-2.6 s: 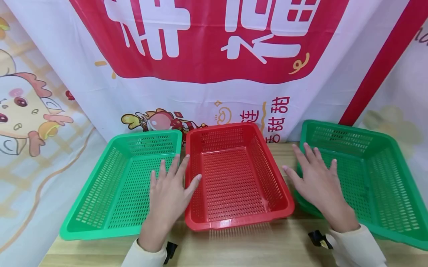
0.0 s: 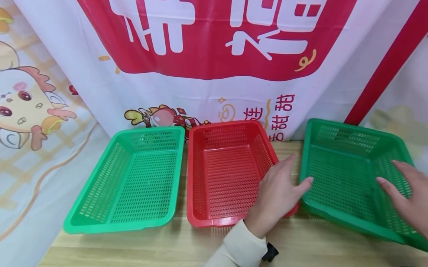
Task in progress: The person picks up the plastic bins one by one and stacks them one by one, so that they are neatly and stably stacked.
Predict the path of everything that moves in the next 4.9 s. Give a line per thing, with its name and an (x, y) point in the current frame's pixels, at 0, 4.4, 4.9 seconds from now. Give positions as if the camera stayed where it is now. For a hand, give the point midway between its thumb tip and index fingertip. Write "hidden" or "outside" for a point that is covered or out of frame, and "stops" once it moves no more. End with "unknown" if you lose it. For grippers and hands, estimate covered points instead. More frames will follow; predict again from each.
dark green plastic basket: (360, 179) (348, 163) (334, 154)
left hand: (301, 164) (299, 158) (287, 152)

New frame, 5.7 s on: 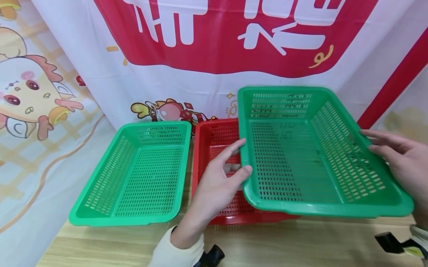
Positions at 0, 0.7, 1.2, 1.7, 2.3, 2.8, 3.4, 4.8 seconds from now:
dark green plastic basket: (308, 153) (260, 151) (249, 157) (245, 163) (242, 168) (242, 169) (242, 171) (254, 168)
left hand: (246, 152) (202, 157) (193, 162) (192, 168) (193, 175) (194, 178) (195, 180) (206, 170)
right hand: (359, 135) (309, 133) (295, 139) (286, 146) (280, 151) (280, 152) (279, 155) (292, 155)

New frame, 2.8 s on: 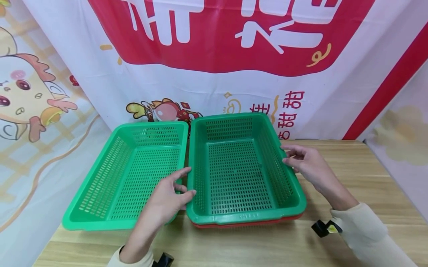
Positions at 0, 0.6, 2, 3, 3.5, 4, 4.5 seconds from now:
dark green plastic basket: (240, 170) (240, 171) (252, 168) stops
left hand: (191, 179) (193, 181) (204, 170) (206, 170) (200, 169) (191, 170) (175, 169)
right hand: (278, 152) (277, 154) (290, 155) (290, 158) (289, 158) (277, 156) (251, 159)

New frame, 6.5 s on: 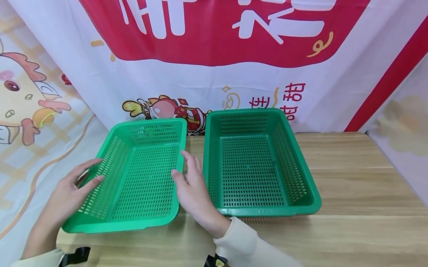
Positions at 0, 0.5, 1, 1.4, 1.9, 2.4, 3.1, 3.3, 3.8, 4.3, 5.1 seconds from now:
light green plastic basket: (132, 175) (131, 175) (132, 175) (132, 175) (131, 175) (132, 175) (123, 175) (121, 173) (122, 170) (137, 170) (164, 163)
left hand: (100, 167) (94, 168) (92, 167) (91, 170) (91, 170) (89, 171) (78, 170) (73, 167) (69, 164) (80, 161) (100, 150)

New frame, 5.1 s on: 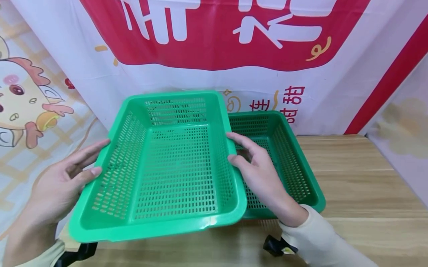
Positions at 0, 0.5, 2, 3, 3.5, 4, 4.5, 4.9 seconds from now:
light green plastic basket: (167, 165) (206, 155) (260, 154) (259, 162) (259, 163) stops
left hand: (103, 153) (142, 145) (199, 143) (205, 154) (207, 156) stops
right hand: (225, 143) (259, 130) (308, 133) (299, 147) (298, 150) (298, 151) stops

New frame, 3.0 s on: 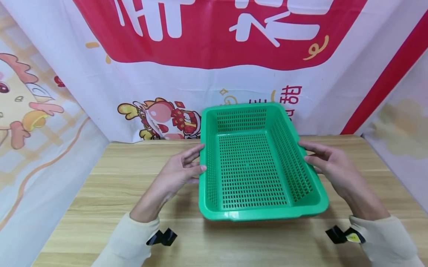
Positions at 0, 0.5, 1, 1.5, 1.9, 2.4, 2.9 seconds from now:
right hand: (296, 147) (295, 150) (295, 152) (296, 154) stops

